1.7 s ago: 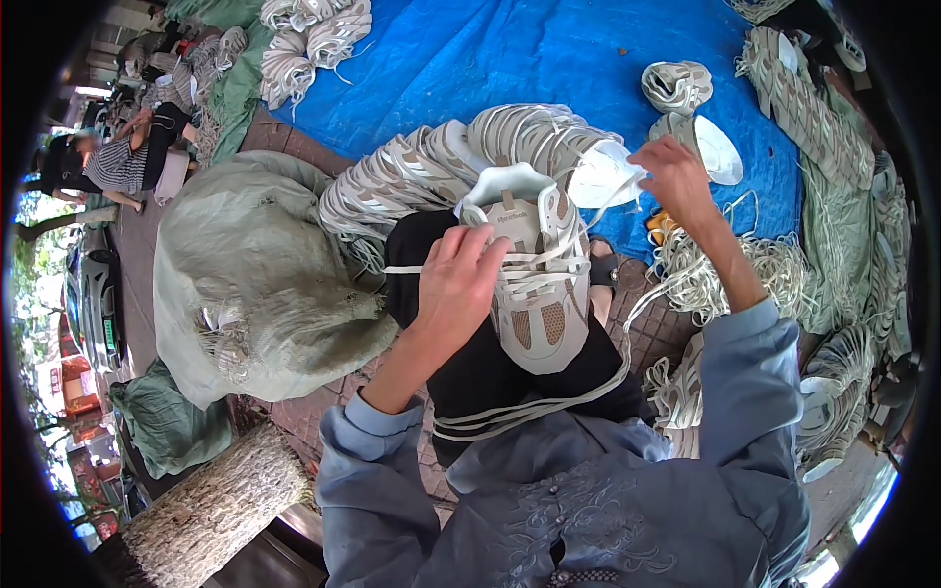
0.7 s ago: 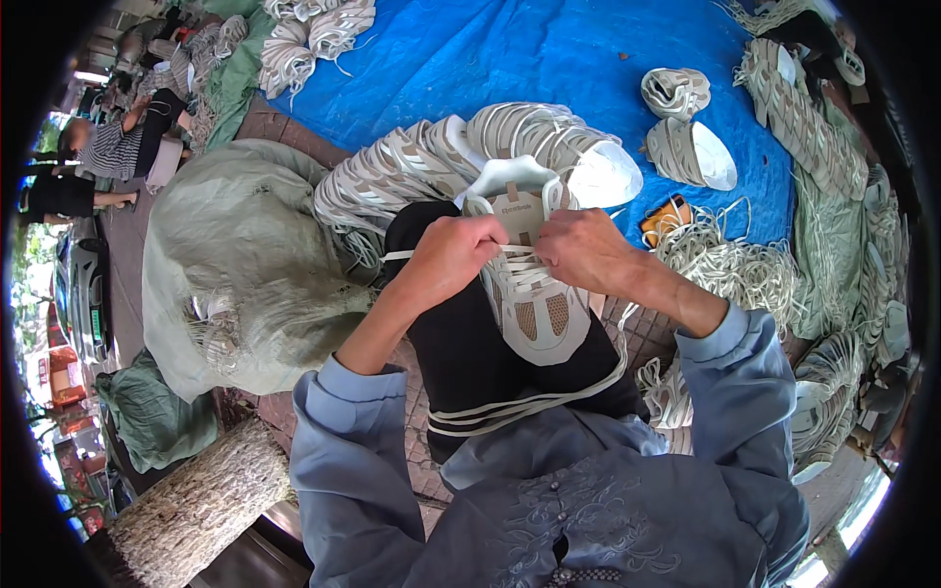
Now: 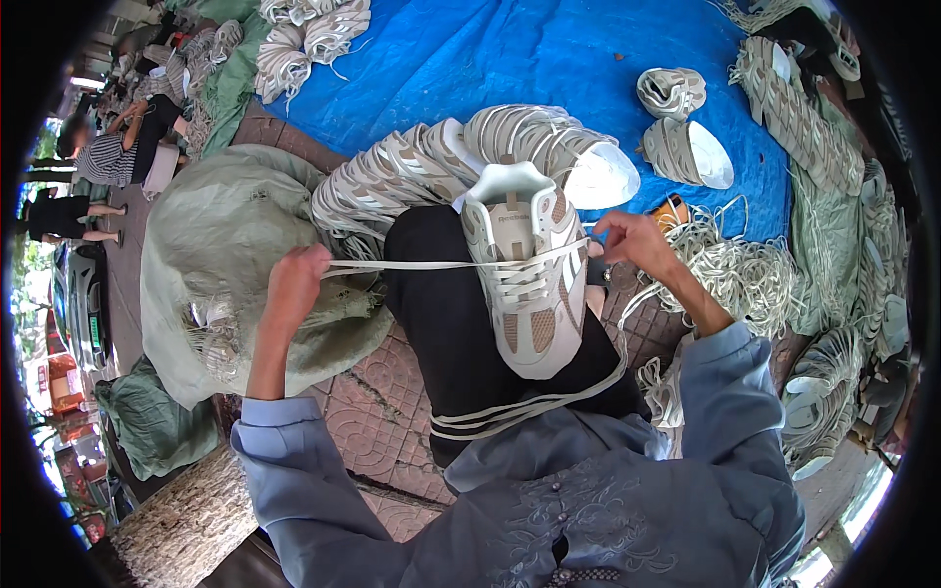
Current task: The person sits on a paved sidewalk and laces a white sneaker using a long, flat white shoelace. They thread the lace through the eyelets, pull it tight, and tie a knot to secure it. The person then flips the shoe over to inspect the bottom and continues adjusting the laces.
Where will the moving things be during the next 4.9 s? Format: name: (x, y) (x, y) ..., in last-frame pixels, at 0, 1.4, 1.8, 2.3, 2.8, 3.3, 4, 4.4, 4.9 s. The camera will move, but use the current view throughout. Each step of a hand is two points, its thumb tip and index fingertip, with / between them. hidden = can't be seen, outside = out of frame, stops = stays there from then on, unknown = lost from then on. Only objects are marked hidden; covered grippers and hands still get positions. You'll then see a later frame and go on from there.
white and beige sneaker upper: (525, 273) (550, 239) (535, 261) (533, 264) (527, 269) (526, 268) (529, 264) (517, 265) (522, 270)
flat white shoelace: (520, 266) (539, 273) (513, 262) (510, 275) (511, 284) (512, 283) (504, 284) (502, 293) (531, 290)
left hand: (321, 260)/(325, 255) (140, 318)/(143, 313) (451, 250)/(455, 248) (482, 276)/(482, 274) (490, 287)/(489, 284) (488, 278)/(490, 276) (493, 270)/(483, 272) (491, 282)/(479, 285) (535, 252)/(525, 252)

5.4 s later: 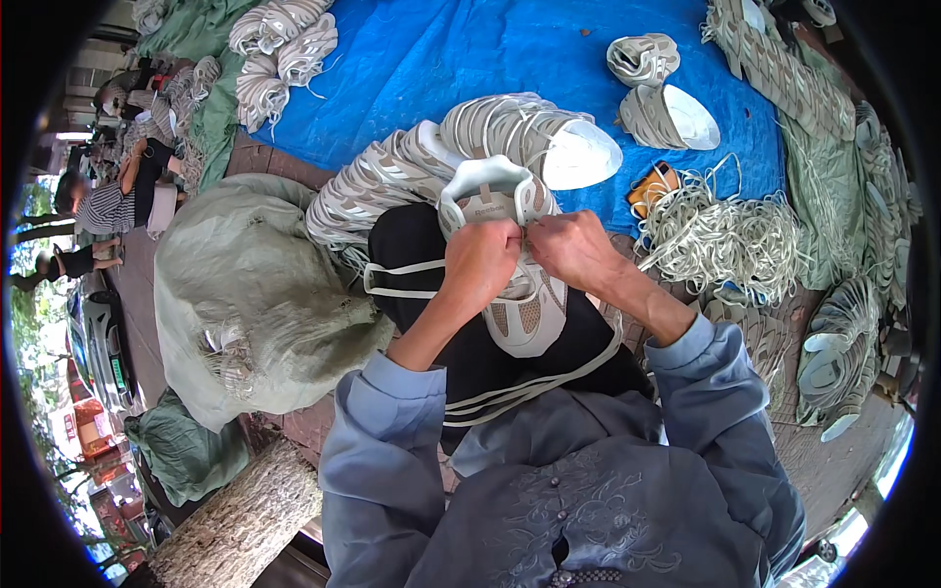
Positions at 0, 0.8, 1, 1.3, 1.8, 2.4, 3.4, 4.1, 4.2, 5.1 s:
flat white shoelace: (515, 270) (495, 263) (471, 262) (489, 255) (491, 238) (497, 238) (509, 242) stops
left hand: (512, 239)/(513, 241) (337, 194)/(338, 194) (349, 195)/(352, 185) (338, 161)/(333, 160) (178, 266)/(179, 270) (303, 254)/(301, 231) (466, 268)/(464, 269) (470, 261)/(478, 254) (470, 261)/(478, 255) (514, 258)/(507, 258)
right hand: (536, 249)/(544, 245) (537, 250)/(537, 235) (491, 265)/(493, 255) (511, 200)/(507, 205) (749, 55)/(746, 63) (731, 65)/(731, 77) (797, 77)/(798, 80) (748, 77)/(746, 82) (743, 78)/(740, 83) (742, 84)/(743, 81)

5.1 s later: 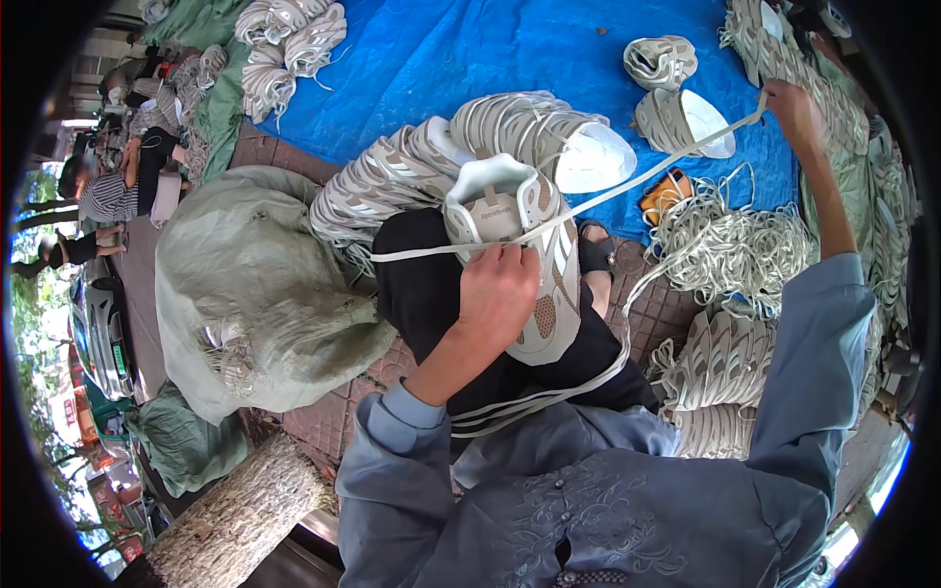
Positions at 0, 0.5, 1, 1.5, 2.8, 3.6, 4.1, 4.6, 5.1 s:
flat white shoelace: (520, 243) (520, 251) (517, 254) (513, 253) (517, 262) (509, 255) (507, 256) (397, 338) (480, 276)
left hand: (527, 267)/(520, 267) (497, 249)/(500, 232) (484, 238)/(483, 239) (460, 232)/(457, 227) (487, 247)/(489, 235) (391, 243)/(390, 244) (416, 213)/(427, 184) (541, 141)/(559, 120) (263, 137)/(330, 119)
right hand: (769, 97)/(770, 94) (814, 94)/(812, 91) (811, 77)/(814, 75) (795, 91)/(793, 87) (558, 262)/(567, 255) (632, 143)/(626, 154) (684, 64)/(661, 76) unknown

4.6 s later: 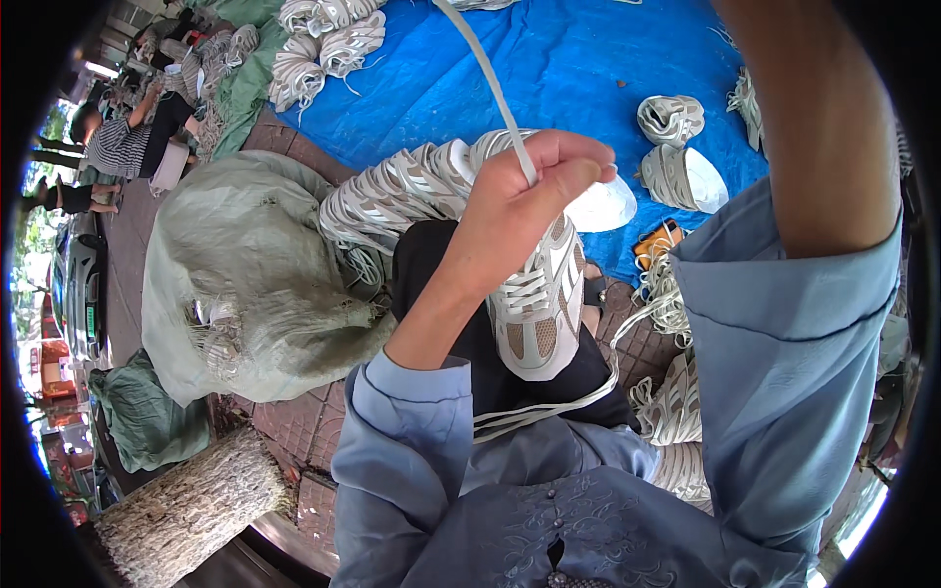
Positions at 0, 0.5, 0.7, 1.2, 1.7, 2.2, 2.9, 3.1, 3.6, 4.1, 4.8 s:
left hand: (599, 170)/(602, 158) (343, 111)/(409, 112) (252, 179)/(276, 173) (206, 289)/(215, 286) (229, 250)/(242, 246) (500, 261)/(512, 262) (468, 307)/(469, 300) (486, 293)/(484, 284) (510, 265)/(514, 259) (511, 255)/(509, 253) (501, 262)/(500, 263)

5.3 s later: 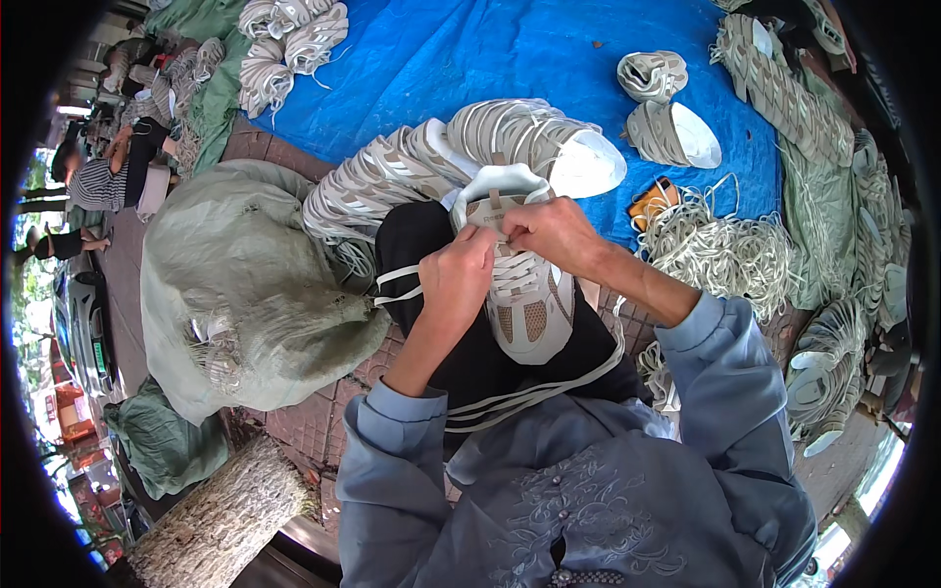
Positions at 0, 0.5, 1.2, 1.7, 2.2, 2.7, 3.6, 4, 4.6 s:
left hand: (486, 244)/(489, 241) (490, 254)/(490, 254) (482, 252)/(482, 257) (479, 252)/(479, 250) (483, 256)/(486, 252) (489, 252)/(494, 242) (503, 254)/(507, 243) (494, 256)/(497, 242) (505, 262)/(508, 246)
right hand: (520, 240)/(514, 237) (523, 242)/(511, 227) (513, 243)/(500, 230) (510, 245)/(497, 230) (511, 250)/(507, 232) (514, 247)/(510, 228) (522, 242)/(508, 204) (528, 253)/(513, 211) (536, 246)/(516, 203)

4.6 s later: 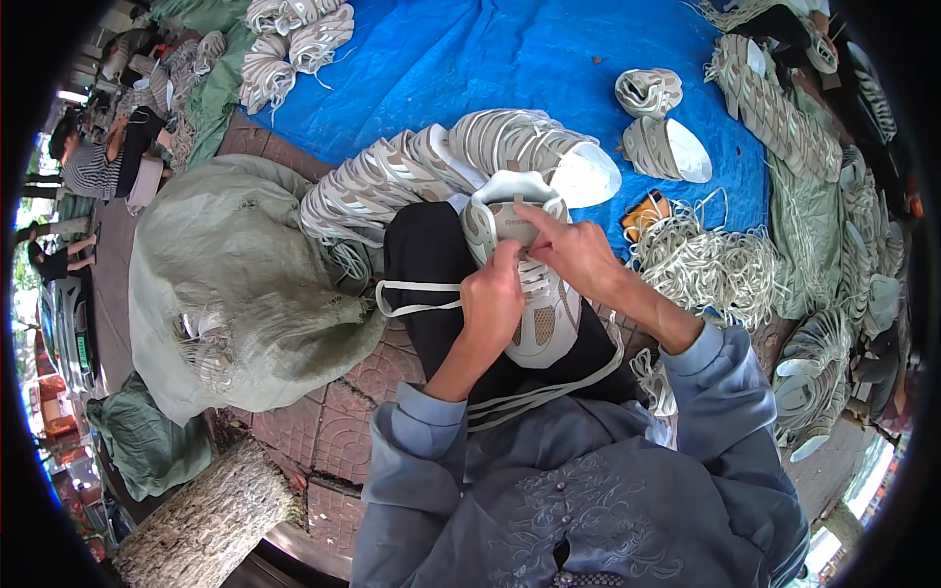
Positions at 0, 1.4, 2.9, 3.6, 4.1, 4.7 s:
flat white shoelace: (531, 272) (522, 258) stops
left hand: (511, 264)/(515, 248) (519, 290)/(527, 269) (158, 339)/(156, 336) (157, 333)/(156, 333) (156, 321)/(154, 318) (156, 361)/(154, 361)
right hand: (541, 249)/(523, 206) (539, 241)/(526, 233) (580, 172)/(560, 173) (816, 133)/(809, 116) (840, 166)/(833, 153) (825, 198)/(821, 196)

